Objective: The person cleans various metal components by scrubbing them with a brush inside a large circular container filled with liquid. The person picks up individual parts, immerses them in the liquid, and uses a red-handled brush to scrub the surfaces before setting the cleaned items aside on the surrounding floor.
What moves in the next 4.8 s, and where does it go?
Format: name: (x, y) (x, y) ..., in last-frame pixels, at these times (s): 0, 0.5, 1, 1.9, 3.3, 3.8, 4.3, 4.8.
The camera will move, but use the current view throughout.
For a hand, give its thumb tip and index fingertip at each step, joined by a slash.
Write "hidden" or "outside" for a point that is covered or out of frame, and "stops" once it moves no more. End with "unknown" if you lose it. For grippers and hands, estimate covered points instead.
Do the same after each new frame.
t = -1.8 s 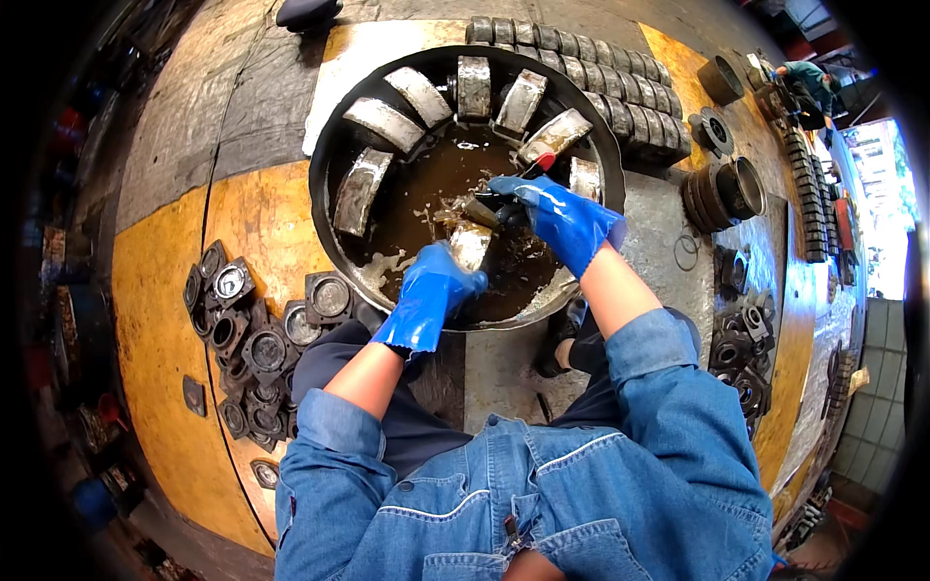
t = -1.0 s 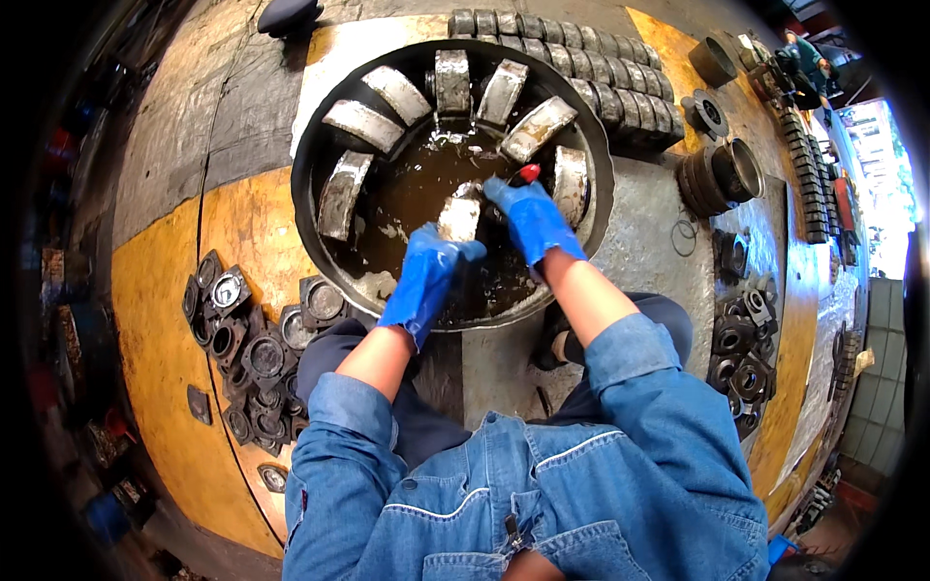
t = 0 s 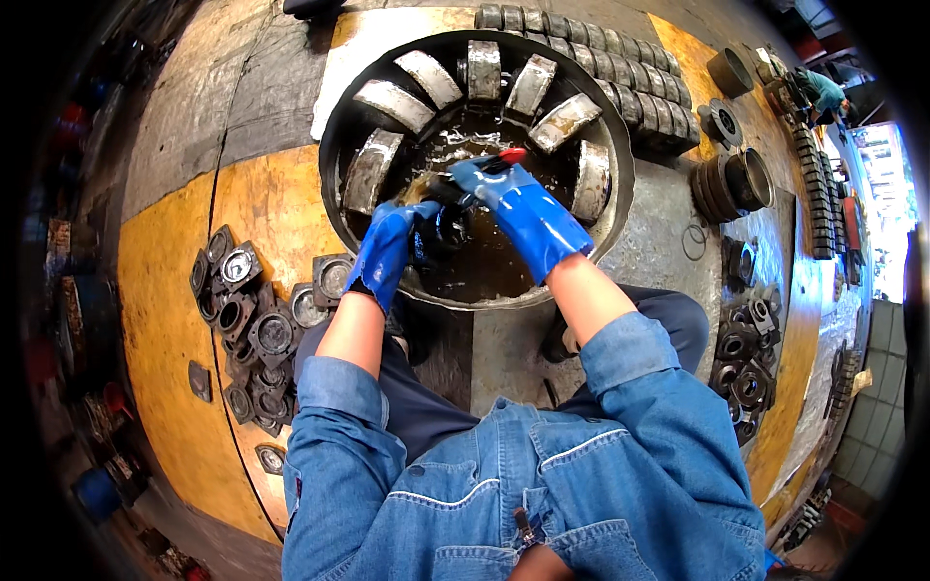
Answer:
red-handled brush: (465, 173) (496, 176) (481, 270) (493, 219) (494, 254) (530, 183) (498, 255) (476, 184)
left hand: (429, 201)/(441, 207) (414, 195)/(423, 189) (412, 184)/(427, 189) (421, 188)/(435, 201) (423, 185)/(430, 206) (425, 185)/(429, 205) (422, 186)/(430, 205) (410, 182)/(417, 201)
right hand: (464, 182)/(470, 194) (472, 180)/(469, 185) (468, 275)/(463, 268) (483, 211)/(477, 216) (477, 250)/(478, 267) (512, 186)/(507, 191) (491, 247)/(485, 257) (459, 186)/(460, 180)

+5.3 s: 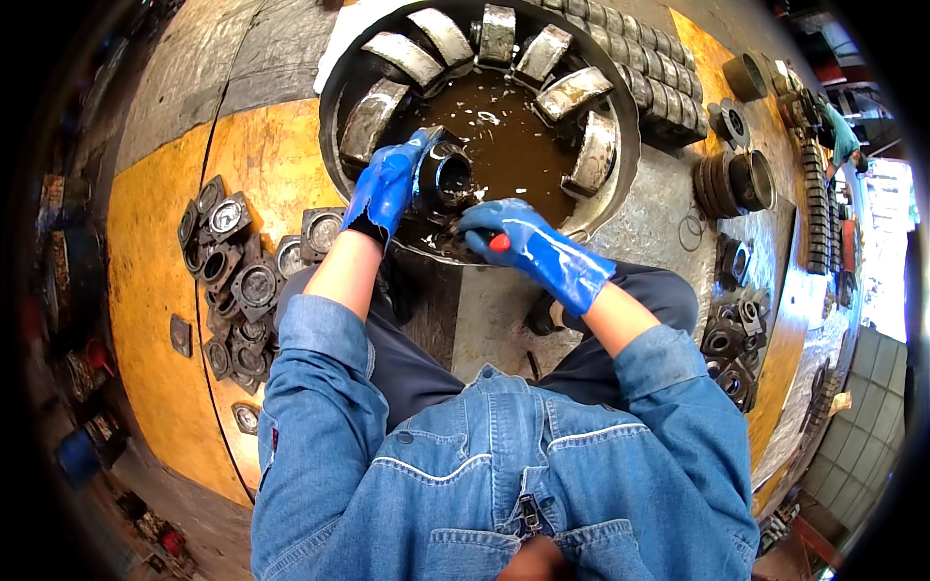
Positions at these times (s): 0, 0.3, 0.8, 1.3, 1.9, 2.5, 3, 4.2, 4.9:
red-handled brush: (480, 234) (524, 183) (509, 166) (550, 156) (513, 174) (493, 174) (508, 147) (502, 142) (494, 159)
metal bearing housing: (445, 174) (450, 168) (470, 179) (473, 169) (441, 189) (456, 188) (462, 173) (431, 177) (436, 181)
left hand: (422, 141)/(425, 152) (469, 149)/(446, 147) (502, 170)/(465, 148) (483, 196)/(457, 147) (423, 234)/(417, 181) (458, 214)/(440, 173) (475, 200)/(457, 165) (431, 212)/(401, 181) (426, 215)/(406, 179)
right hand: (470, 236)/(462, 226) (519, 181)/(511, 180) (498, 160)/(496, 160) (546, 150)/(532, 154) (515, 167)/(511, 167) (487, 173)/(478, 184) (500, 145)/(490, 143) (495, 146)/(490, 144) (487, 159)/(491, 163)

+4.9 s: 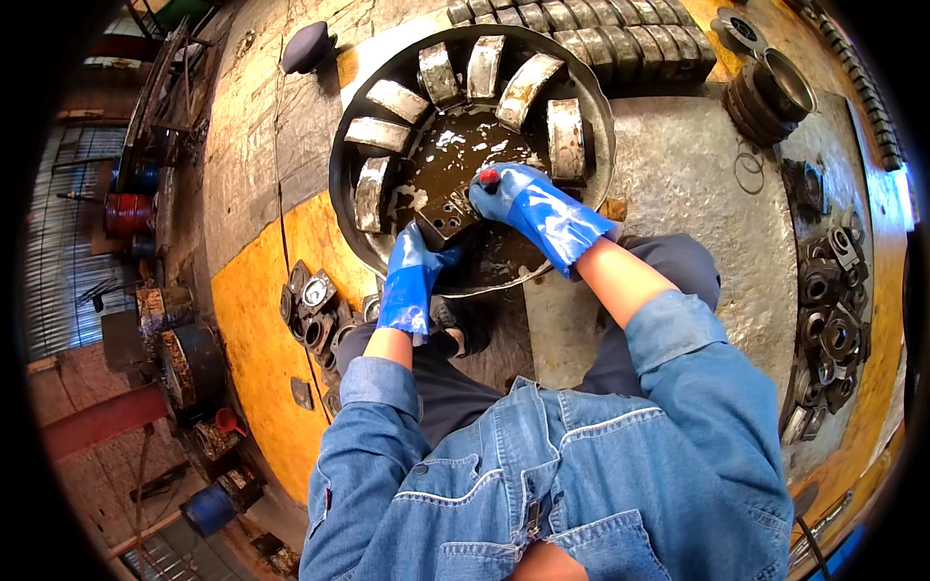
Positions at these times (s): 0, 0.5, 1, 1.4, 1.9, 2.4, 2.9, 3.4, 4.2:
red-handled brush: (481, 186) (465, 197) (499, 164) (485, 166) (492, 185) (468, 182) (463, 174) (459, 177) (498, 172)
right hand: (472, 190)/(481, 190) (469, 198)/(476, 194) (488, 169)/(494, 171) (479, 172)/(482, 176) (500, 193)/(511, 186) (461, 198)/(465, 200) (454, 188)/(467, 188) (453, 183)/(461, 179) (499, 181)/(510, 178)

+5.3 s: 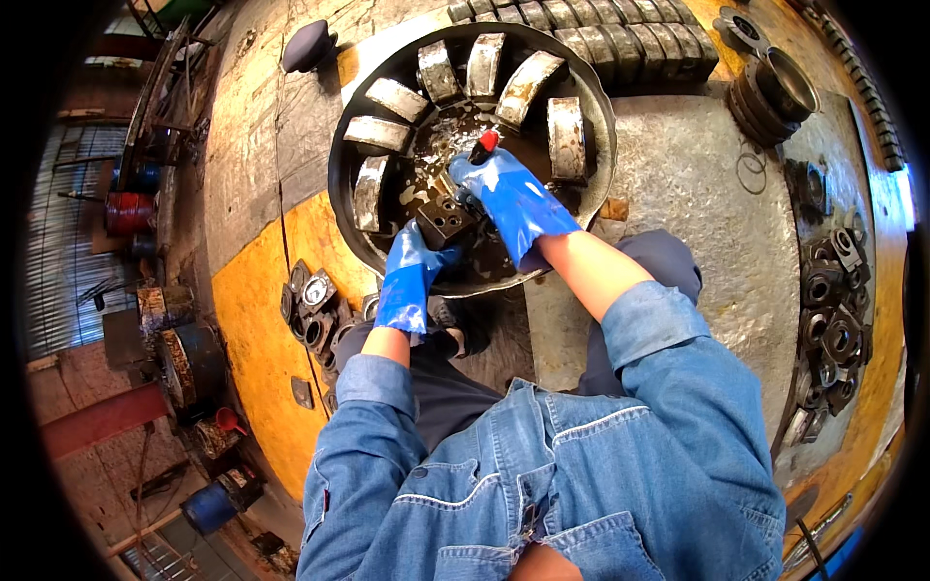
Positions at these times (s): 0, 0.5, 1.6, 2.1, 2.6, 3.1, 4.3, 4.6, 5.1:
red-handled brush: (468, 163) (480, 193) (503, 166) (455, 181) (453, 197) (532, 171) (555, 194) (555, 194) hidden
metal bearing housing: (449, 216) (443, 219) (452, 213) (444, 222) (440, 232) (461, 210) (470, 219) (477, 236) (495, 232)
left hand: (456, 251)/(429, 225) (451, 255)/(421, 227) (457, 251)/(428, 224) (453, 250)/(427, 223) (448, 252)/(426, 225) (470, 232)/(454, 209) (472, 217)/(475, 237) (452, 217)/(454, 195) (459, 189)/(480, 180)
right hand: (458, 163)/(471, 171) (485, 212)/(490, 204) (495, 176)/(503, 172) (444, 190)/(438, 178) (442, 210)/(441, 202) (522, 180)/(533, 188) (504, 255)/(477, 260) (458, 214)/(462, 226) (452, 222)/(486, 224)

